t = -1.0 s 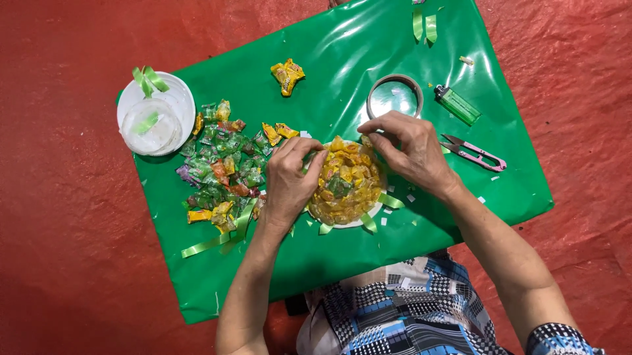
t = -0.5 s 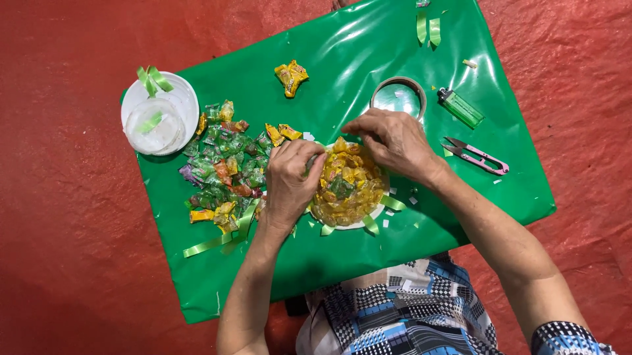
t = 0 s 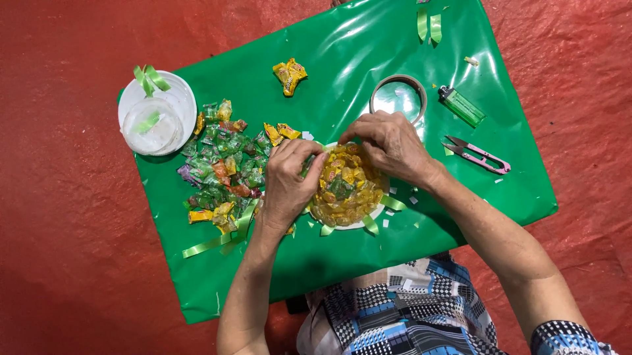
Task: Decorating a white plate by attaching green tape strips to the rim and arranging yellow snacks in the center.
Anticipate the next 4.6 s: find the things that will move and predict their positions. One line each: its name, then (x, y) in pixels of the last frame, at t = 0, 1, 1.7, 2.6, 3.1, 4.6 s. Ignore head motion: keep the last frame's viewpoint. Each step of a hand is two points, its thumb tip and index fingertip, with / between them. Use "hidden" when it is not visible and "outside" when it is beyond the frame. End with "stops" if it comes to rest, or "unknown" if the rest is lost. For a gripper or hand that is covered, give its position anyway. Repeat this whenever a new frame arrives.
left hand: (325, 151)/(323, 154) (322, 152)/(326, 152) (320, 149)/(327, 148) (323, 148)/(328, 146) stops

